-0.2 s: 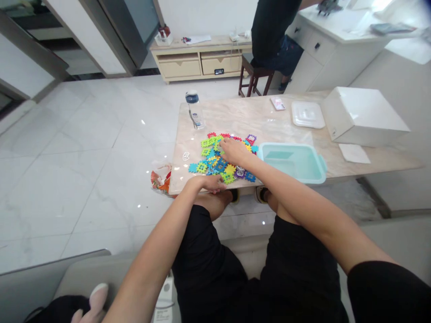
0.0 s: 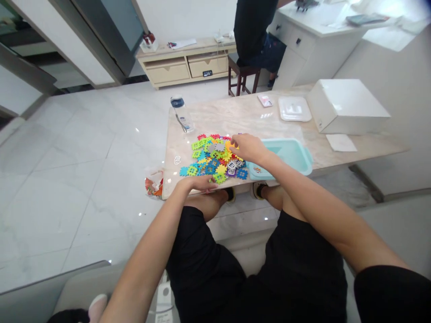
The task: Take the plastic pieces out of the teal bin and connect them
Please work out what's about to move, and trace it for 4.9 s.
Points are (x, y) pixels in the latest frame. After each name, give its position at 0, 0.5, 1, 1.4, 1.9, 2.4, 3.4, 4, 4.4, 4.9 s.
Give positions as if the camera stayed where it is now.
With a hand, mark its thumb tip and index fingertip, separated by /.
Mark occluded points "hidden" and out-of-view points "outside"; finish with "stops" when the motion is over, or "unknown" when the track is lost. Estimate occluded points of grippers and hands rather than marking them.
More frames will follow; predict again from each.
grey and white lattice piece: (257, 170) (252, 160) (247, 148) (243, 137) (226, 142) (206, 147) (208, 154) stops
left hand: (219, 189)/(216, 188) (221, 185)/(216, 184) (208, 161)/(205, 162) (235, 146)/(233, 147) (226, 148)/(222, 153) (205, 152)/(204, 156) (206, 161)/(204, 166) (190, 166)/(188, 164) (202, 197)/(212, 192) (226, 212)/(221, 197)

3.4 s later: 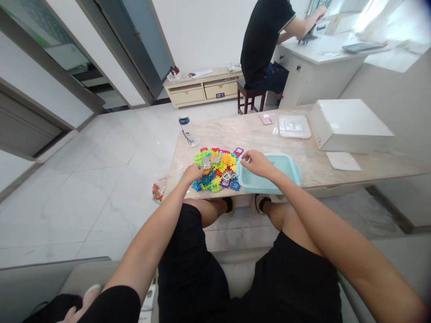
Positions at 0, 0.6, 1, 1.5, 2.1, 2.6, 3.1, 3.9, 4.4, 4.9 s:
lime green plastic piece: (215, 188) (215, 188) (215, 188) (215, 188) (215, 188) (215, 188) (215, 188) (215, 188) (219, 191) (204, 164)
left hand: (204, 171)/(202, 175) (189, 174)/(188, 172) (189, 200)/(201, 198) (208, 217)/(208, 203) (202, 161)/(205, 161) (189, 164)/(193, 166) (189, 163)/(192, 165) (200, 163)/(203, 161) (200, 162)/(204, 160) (200, 158)/(203, 160)
right hand: (240, 163)/(241, 161) (235, 170)/(235, 163) (223, 162)/(222, 159) (215, 169)/(215, 167) (217, 169)/(217, 170) (217, 189)/(213, 182) (215, 184)/(214, 184) (215, 182)/(215, 178) (221, 196)/(221, 189) (204, 165)/(207, 164)

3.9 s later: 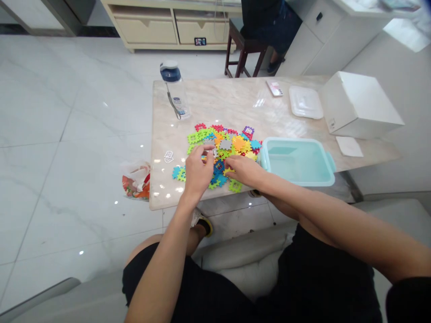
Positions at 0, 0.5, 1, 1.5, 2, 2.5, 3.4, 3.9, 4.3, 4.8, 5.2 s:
lime green plastic piece: (235, 186) (232, 186) (220, 154) (186, 150) (189, 149) (174, 146) (215, 157) (205, 154) (208, 150) stops
lime green plastic piece: hidden hidden hidden hidden hidden (204, 154) (223, 154) (214, 157) (218, 155) (216, 154) (216, 152)
left hand: (211, 152)/(216, 149) (212, 151)/(216, 148) (213, 146)/(213, 147) (186, 141)/(186, 141) (193, 146)/(193, 140) (172, 142)/(171, 139) (216, 149)/(216, 148) (216, 152)/(211, 149) (217, 150)/(213, 152) (215, 150)/(208, 160) (214, 150)/(208, 159)
right hand: (227, 176)/(226, 170) (234, 191)/(232, 183) (216, 155)/(218, 152) (218, 178)/(211, 176) (214, 185)/(205, 178) (204, 161)/(199, 149) (220, 160)/(214, 146) (215, 166)/(210, 154) (217, 160)/(211, 151) (215, 158)/(208, 148) (215, 156)/(209, 143)

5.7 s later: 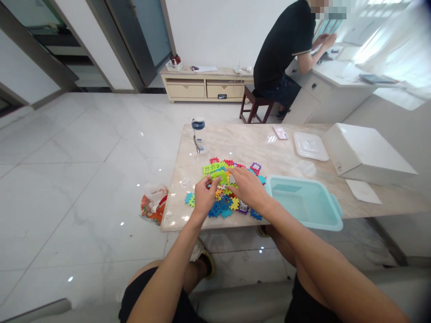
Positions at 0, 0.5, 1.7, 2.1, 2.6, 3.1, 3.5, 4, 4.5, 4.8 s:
right hand: (228, 186)/(224, 172) (227, 178)/(226, 176) (227, 177)/(224, 178) (228, 176)/(226, 178) (229, 177)/(226, 177) (227, 191)/(224, 173) (222, 189)/(220, 171) stops

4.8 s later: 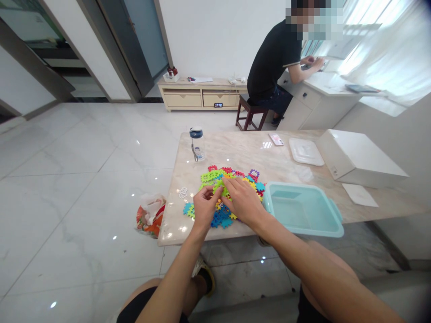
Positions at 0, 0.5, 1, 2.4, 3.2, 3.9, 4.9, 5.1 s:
left hand: (223, 188)/(218, 190) (226, 190)/(220, 192) (222, 187)/(216, 188) (224, 189)/(219, 189) (224, 190)/(220, 188) (224, 189)/(218, 188) (226, 190)/(224, 195) (227, 192)/(223, 198)
right hand: (223, 196)/(219, 181) (224, 195)/(221, 182) (224, 195)/(220, 180) (225, 193)/(221, 178) (225, 193)/(220, 174) (223, 195)/(222, 178) (226, 183)/(225, 183) (226, 183)/(225, 185)

